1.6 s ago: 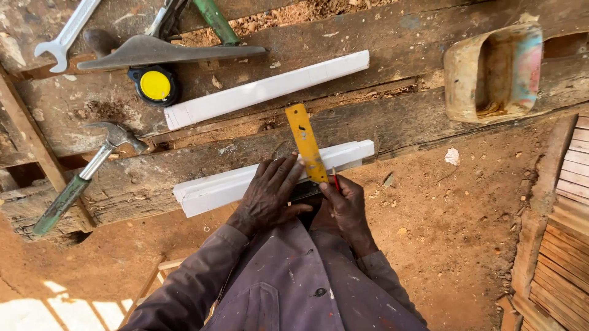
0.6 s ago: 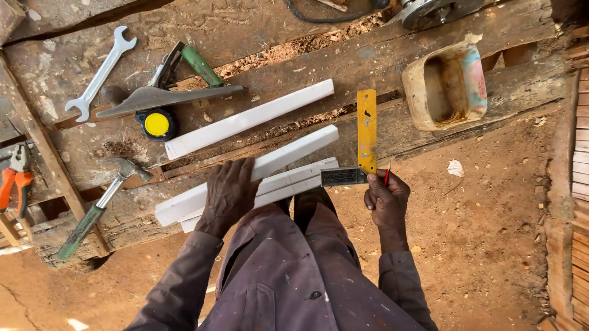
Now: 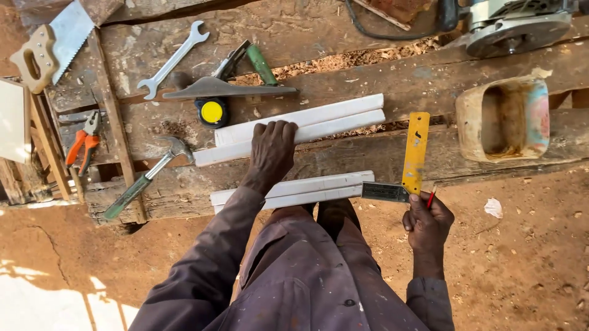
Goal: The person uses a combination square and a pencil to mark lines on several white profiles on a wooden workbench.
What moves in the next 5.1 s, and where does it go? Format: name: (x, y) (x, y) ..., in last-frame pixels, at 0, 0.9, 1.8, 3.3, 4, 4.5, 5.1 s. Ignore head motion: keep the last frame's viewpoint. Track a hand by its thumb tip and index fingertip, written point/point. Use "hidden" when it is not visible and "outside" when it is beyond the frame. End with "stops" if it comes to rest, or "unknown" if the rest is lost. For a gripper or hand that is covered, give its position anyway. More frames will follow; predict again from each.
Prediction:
yellow try square with black handle: (415, 161) (413, 163) (406, 162) (403, 162) (402, 165) (411, 166) (409, 163)
white wooden profile: (290, 137) (300, 108) (307, 126) (290, 124) (294, 129) (299, 148) (301, 145)
white wooden profile: (299, 119) (299, 119) (299, 119) hidden (294, 122) (299, 134) (300, 131)
left hand: (287, 144)/(294, 132) (287, 112)/(296, 105) (311, 133)/(312, 117) (297, 130)/(300, 116) (314, 135)/(307, 112) (319, 155)/(311, 127) (317, 153)/(312, 123)

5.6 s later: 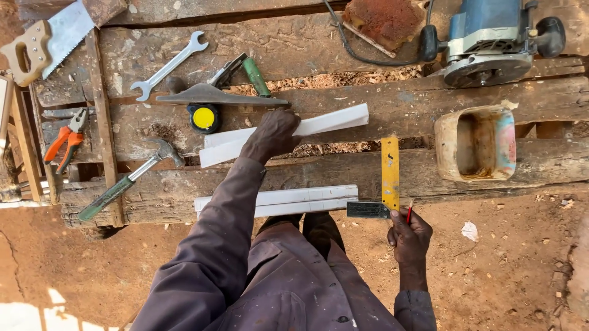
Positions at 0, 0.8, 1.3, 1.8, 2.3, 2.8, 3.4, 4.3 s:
yellow try square with black handle: (390, 181) (372, 183) (356, 186) (333, 195) (326, 197) (305, 193) (307, 204) (307, 204)
red pencil: (410, 213) (395, 219) (377, 223) (353, 227) (344, 230) (324, 220) (324, 229) (345, 234)
white wooden profile: (278, 209) (282, 210) (274, 206) (277, 207) (279, 213) (282, 213) (282, 222) (279, 218)
left hand: (300, 142)/(292, 133) (299, 200)/(309, 189) (302, 202)/(306, 190) (308, 212)/(302, 199) (293, 223)/(308, 209) (305, 236)/(310, 212) (306, 242)/(311, 221) (303, 240)/(308, 218)
right hand: (394, 212)/(393, 212) (380, 218)/(377, 215) (362, 220)/(359, 219) (340, 224)/(337, 224) (331, 227)/(329, 228) (310, 220)/(314, 225) (309, 230)/(314, 236) (348, 237)/(338, 247)

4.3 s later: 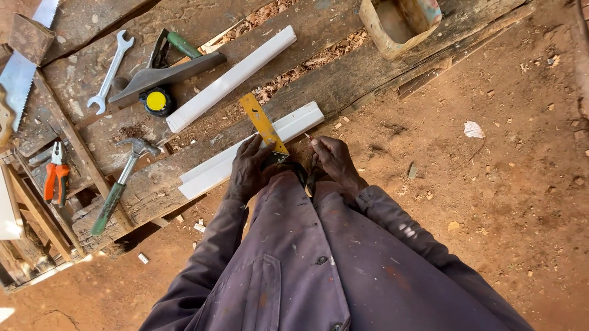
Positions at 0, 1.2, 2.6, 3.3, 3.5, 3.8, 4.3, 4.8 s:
red pencil: (309, 139) hidden (326, 153) (325, 150) (314, 144) (305, 140) (298, 138) (305, 148)
left hand: (280, 165)/(273, 142) (279, 166)/(274, 141) (290, 161)/(284, 136) stops
right hand: (312, 139)/(309, 154) (288, 147)/(284, 146) (330, 153)/(322, 150) (328, 150)/(320, 147) (319, 145)/(312, 141) (312, 141)/(305, 137) (307, 138)/(299, 134) (294, 132)/(287, 130)

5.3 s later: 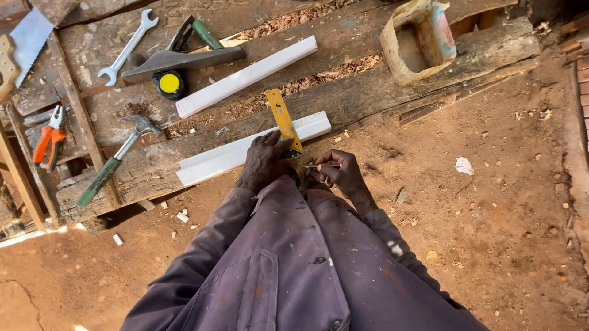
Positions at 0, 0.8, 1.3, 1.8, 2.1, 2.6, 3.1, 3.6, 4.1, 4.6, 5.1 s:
yellow try square with black handle: (285, 125) (215, 123) (154, 150) (224, 169) (206, 167) (204, 165) stops
red pencil: (318, 166) (309, 141) (263, 143) (270, 139) (269, 137) (271, 135) (272, 135) (273, 134) (272, 134) (269, 135) (188, 157)
left hand: (296, 163)/(293, 140) (231, 150)/(215, 138) (146, 182)/(150, 168) (227, 184)/(228, 187) (214, 178)/(222, 177) (214, 174)/(227, 178) (212, 172)/(224, 178) stops
right hand: (319, 168)/(316, 164) (299, 142)/(298, 163) (262, 159)/(257, 140) (271, 155)/(268, 140) (271, 154)/(274, 139) (274, 153)/(271, 138) (274, 151)/(272, 137) (275, 152)/(274, 138) (274, 153)/(272, 139) (271, 154)/(269, 138) (175, 154)/(187, 160)

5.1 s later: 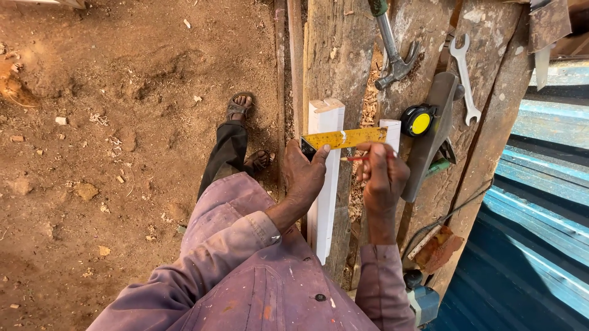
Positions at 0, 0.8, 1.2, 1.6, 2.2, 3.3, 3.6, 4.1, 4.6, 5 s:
yellow try square with black handle: (338, 139) (337, 138) (328, 137) (337, 138) (329, 137) (339, 128) (339, 126) (339, 126) (335, 126) (334, 125)
red pencil: (366, 157) (362, 125) (338, 126) (376, 130) (339, 128) (332, 182) (330, 182) (331, 180) (354, 119) (346, 113)
left hand: (326, 146)/(308, 150) (327, 145)/(308, 147) (326, 145)/(307, 147) (325, 145)/(308, 147) (326, 145)/(307, 146) (326, 136)/(307, 139) (325, 134)/(308, 137) stops
right hand: (380, 151)/(359, 146) (364, 119)/(360, 124) (342, 122)/(338, 126) (382, 127)/(375, 129) (343, 124)/(339, 128) (343, 169)/(330, 180) (343, 169)/(331, 180) (343, 168)/(332, 180) (362, 113)/(354, 117) (352, 107)/(347, 111)

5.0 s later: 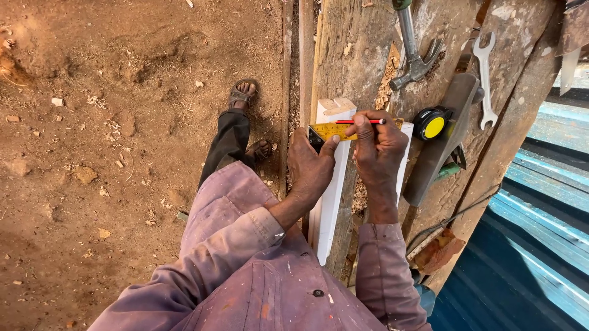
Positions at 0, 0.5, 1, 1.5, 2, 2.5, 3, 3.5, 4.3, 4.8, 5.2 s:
yellow try square with black handle: (342, 131) (348, 133) (349, 128) (349, 127) (349, 127) (342, 127) (343, 128) (350, 134) (385, 284) (386, 288) (430, 274)
red pencil: (357, 121) (367, 164) (340, 177) (338, 177) (378, 153) (357, 120) (357, 119) (378, 194) (360, 285) (368, 281) (406, 273)
white wooden profile: (329, 180) (329, 180) (329, 180) (329, 180) (329, 180) (329, 180) (329, 180) (329, 180) (329, 180) (314, 193) (316, 196)
left hand: (336, 138)/(316, 141) (335, 139)/(315, 141) (334, 135)/(315, 135) (336, 133)/(313, 132) (334, 134)/(313, 132) (333, 132)/(315, 135) (336, 130)/(316, 132) (335, 148)/(318, 152) (352, 262)/(347, 244) (315, 198)/(342, 192) (331, 200)/(309, 199)
right hand: (364, 116)/(358, 120) (383, 157)/(367, 164) (348, 169)/(336, 177) (346, 168)/(335, 177) (394, 147)/(377, 151) (364, 116)/(356, 116) (363, 114)/(355, 114) (388, 183)/(369, 185) (348, 272)/(347, 282) (358, 274)/(357, 279) (394, 267)/(396, 273)

